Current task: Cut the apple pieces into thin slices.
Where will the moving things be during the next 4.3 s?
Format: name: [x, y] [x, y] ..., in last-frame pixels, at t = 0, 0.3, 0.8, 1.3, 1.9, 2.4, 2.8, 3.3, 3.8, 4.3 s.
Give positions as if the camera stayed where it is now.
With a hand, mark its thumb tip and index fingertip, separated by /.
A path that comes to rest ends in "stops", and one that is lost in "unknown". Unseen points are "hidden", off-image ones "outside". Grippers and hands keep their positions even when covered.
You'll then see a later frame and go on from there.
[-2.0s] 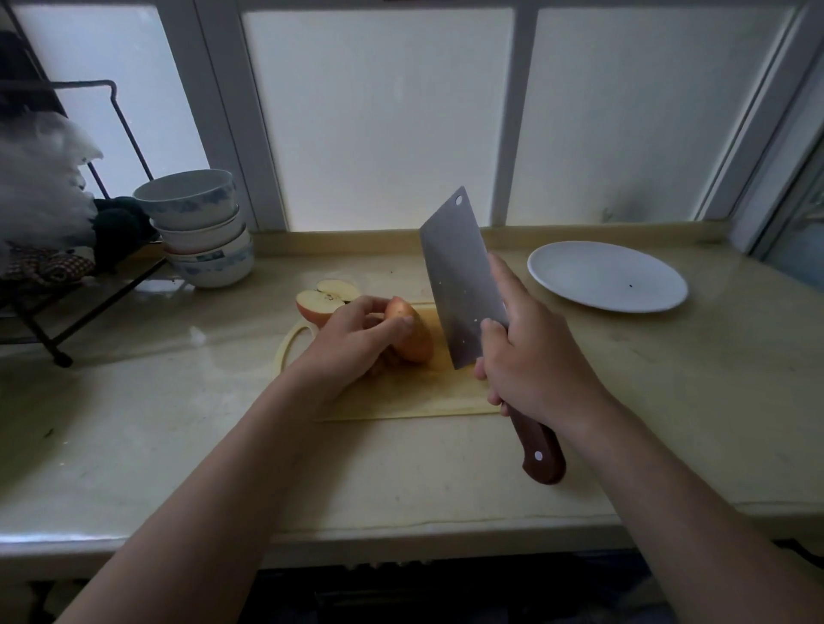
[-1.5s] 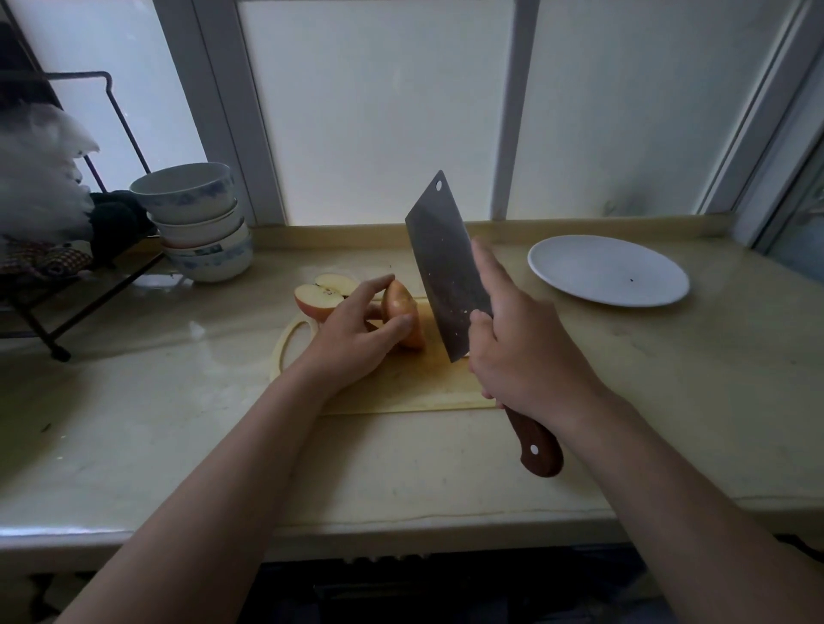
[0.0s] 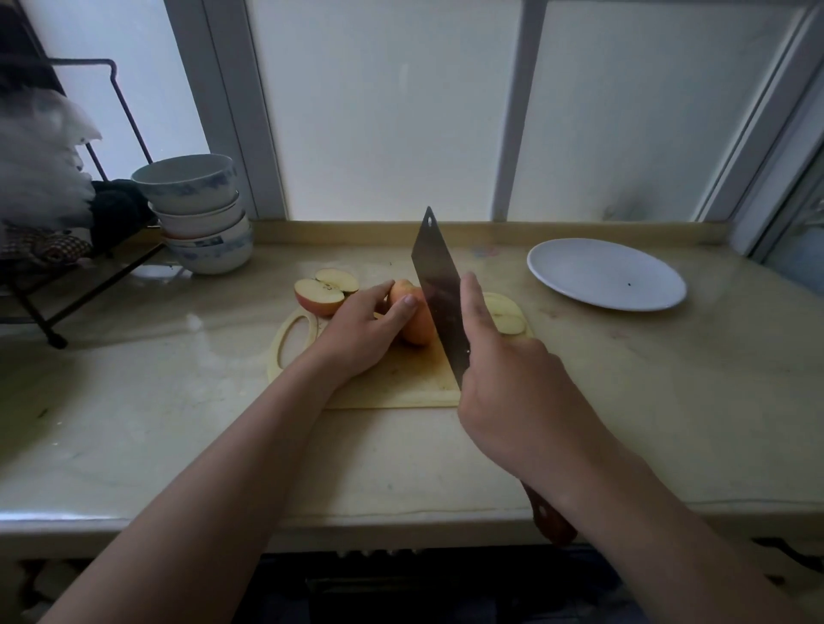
steel cleaver with brown wooden handle: [451, 322] [444, 313] [443, 320] [434, 315] [428, 307] [433, 320] [464, 326] [453, 302] [454, 302] [460, 322]
left hand: [414, 294]/[398, 277] [418, 296]/[406, 280] [417, 294]/[406, 279] [415, 295]/[416, 290] [416, 295]/[414, 293] [413, 297]/[393, 274] [412, 294]/[406, 272] stops
right hand: [473, 365]/[471, 256] [464, 354]/[462, 246] [466, 365]/[461, 246] [455, 363]/[448, 256] [453, 370]/[441, 267] [471, 367]/[435, 273] [494, 342]/[469, 251] [480, 318]/[465, 227] [479, 317]/[464, 226] [489, 348]/[462, 242]

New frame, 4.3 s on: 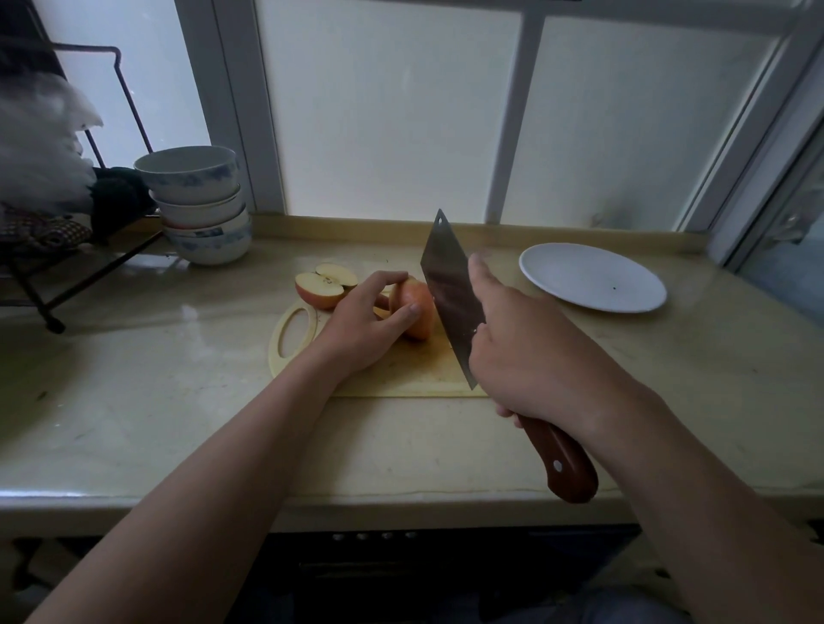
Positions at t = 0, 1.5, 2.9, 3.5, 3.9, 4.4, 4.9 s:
steel cleaver with brown wooden handle: [460, 315] [457, 310] [454, 319] [451, 332] [448, 290] [452, 301] [445, 300]
right hand: [486, 340]/[463, 240] [481, 325]/[461, 237] [485, 332]/[456, 244] [480, 347]/[454, 261] [470, 301]/[458, 214] [484, 320]/[458, 228] [472, 315]/[452, 229]

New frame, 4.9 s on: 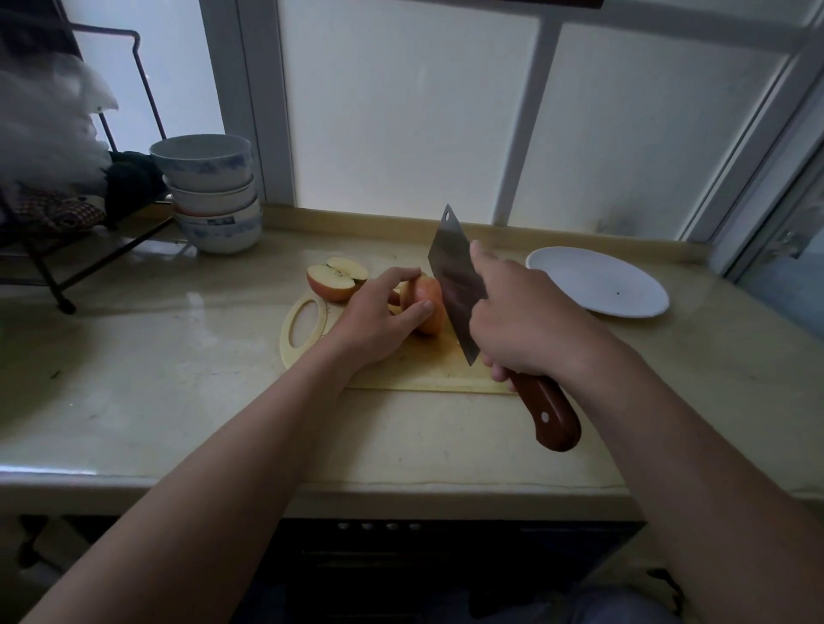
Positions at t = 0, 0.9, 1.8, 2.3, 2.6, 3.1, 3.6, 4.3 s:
steel cleaver with brown wooden handle: [460, 296] [447, 315] [486, 315] [482, 318] [485, 318] [485, 316] [485, 321] [487, 303]
red-orange apple piece: [426, 305] [426, 305] [417, 308] [415, 310] [406, 299] [416, 323] stops
left hand: [429, 300]/[419, 265] [430, 301]/[419, 264] [421, 282]/[413, 267] [417, 303]/[403, 270] [410, 290]/[403, 259] [434, 290]/[399, 311] [421, 293]/[422, 298] [429, 325]/[426, 294]
right hand: [487, 312]/[469, 227] [469, 332]/[445, 259] [517, 326]/[490, 276] [505, 338]/[493, 277] [505, 340]/[500, 277] [506, 338]/[501, 274] [510, 343]/[489, 285] [507, 328]/[484, 279]

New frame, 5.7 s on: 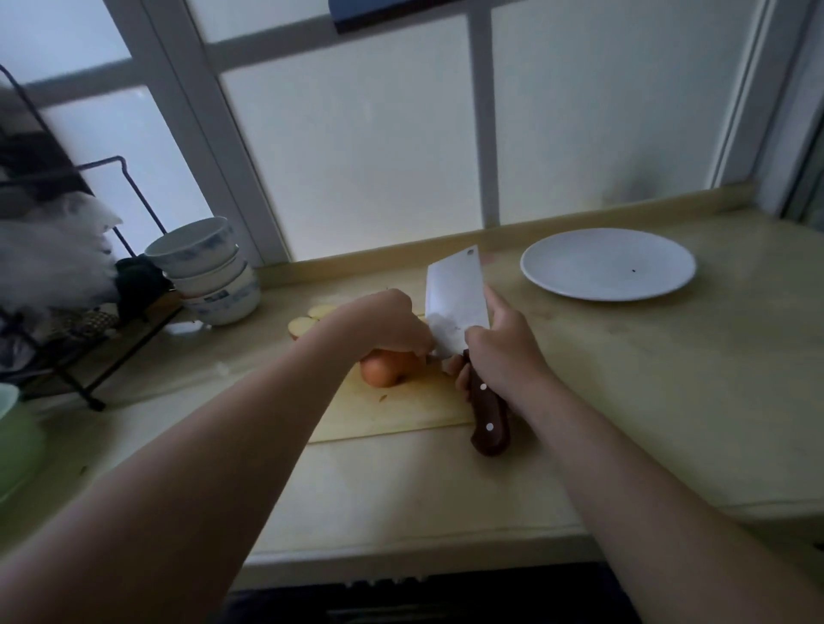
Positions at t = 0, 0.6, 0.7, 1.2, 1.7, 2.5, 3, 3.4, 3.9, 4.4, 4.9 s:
steel cleaver with brown wooden handle: [460, 313] [456, 312] [458, 312] [458, 311] [456, 312] [454, 313] [455, 314] [455, 313] [454, 313] [445, 311] [434, 321]
left hand: [424, 351]/[409, 332] [422, 351]/[406, 334] [422, 348]/[406, 340] [420, 347]/[414, 346] [418, 348]/[409, 341] [416, 342]/[406, 331] [414, 347]/[405, 335] [414, 348]/[405, 333] [415, 349]/[403, 329] [415, 354]/[397, 328] [413, 353]/[392, 330]
right hand: [479, 341]/[463, 279] [475, 342]/[462, 279] [475, 341]/[464, 282] [473, 339]/[458, 285] [476, 343]/[459, 285] [476, 343]/[458, 289] [478, 344]/[458, 290] [478, 344]/[461, 287] [476, 342]/[462, 284] [468, 337]/[457, 271] [453, 341]/[427, 304]

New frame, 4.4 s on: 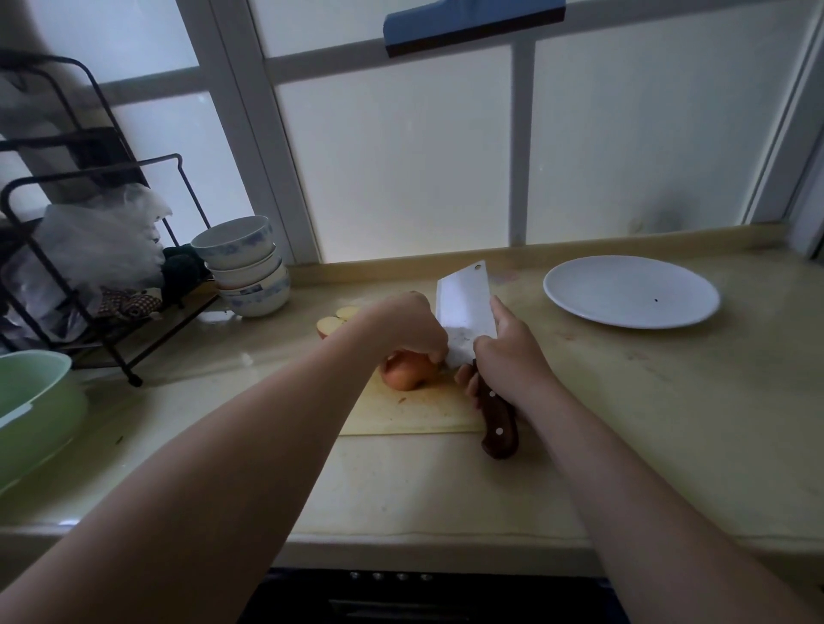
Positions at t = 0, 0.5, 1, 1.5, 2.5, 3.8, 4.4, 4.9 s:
steel cleaver with brown wooden handle: [467, 323] [457, 332] [448, 341] [478, 328] [476, 325] [470, 329] [459, 325] [448, 334]
right hand: [488, 350]/[482, 286] [473, 353]/[451, 315] [447, 349]/[430, 346] [500, 354]/[492, 291] [492, 351]/[485, 293] [493, 352]/[485, 288] [474, 345]/[453, 311] [448, 345]/[433, 338]

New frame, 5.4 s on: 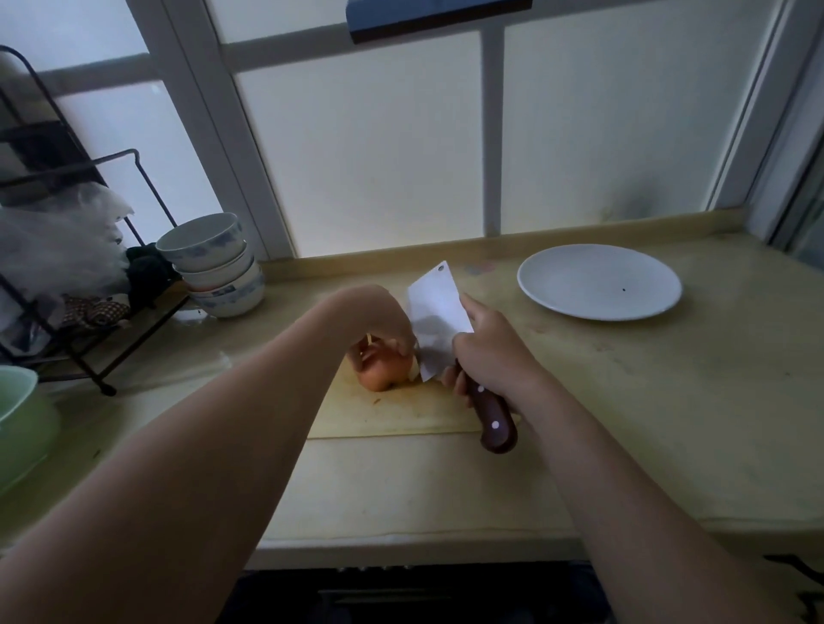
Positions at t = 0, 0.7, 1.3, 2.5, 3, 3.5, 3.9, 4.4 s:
steel cleaver with brown wooden handle: [442, 325] [440, 327] [432, 326] [434, 326] [433, 325] [431, 325] [427, 337] [418, 331]
right hand: [465, 344]/[451, 290] [467, 349]/[458, 287] [441, 365]/[448, 285] [460, 348]/[449, 284] [460, 349]/[448, 285] [458, 349]/[446, 282] [453, 362]/[433, 292] [440, 354]/[430, 284]

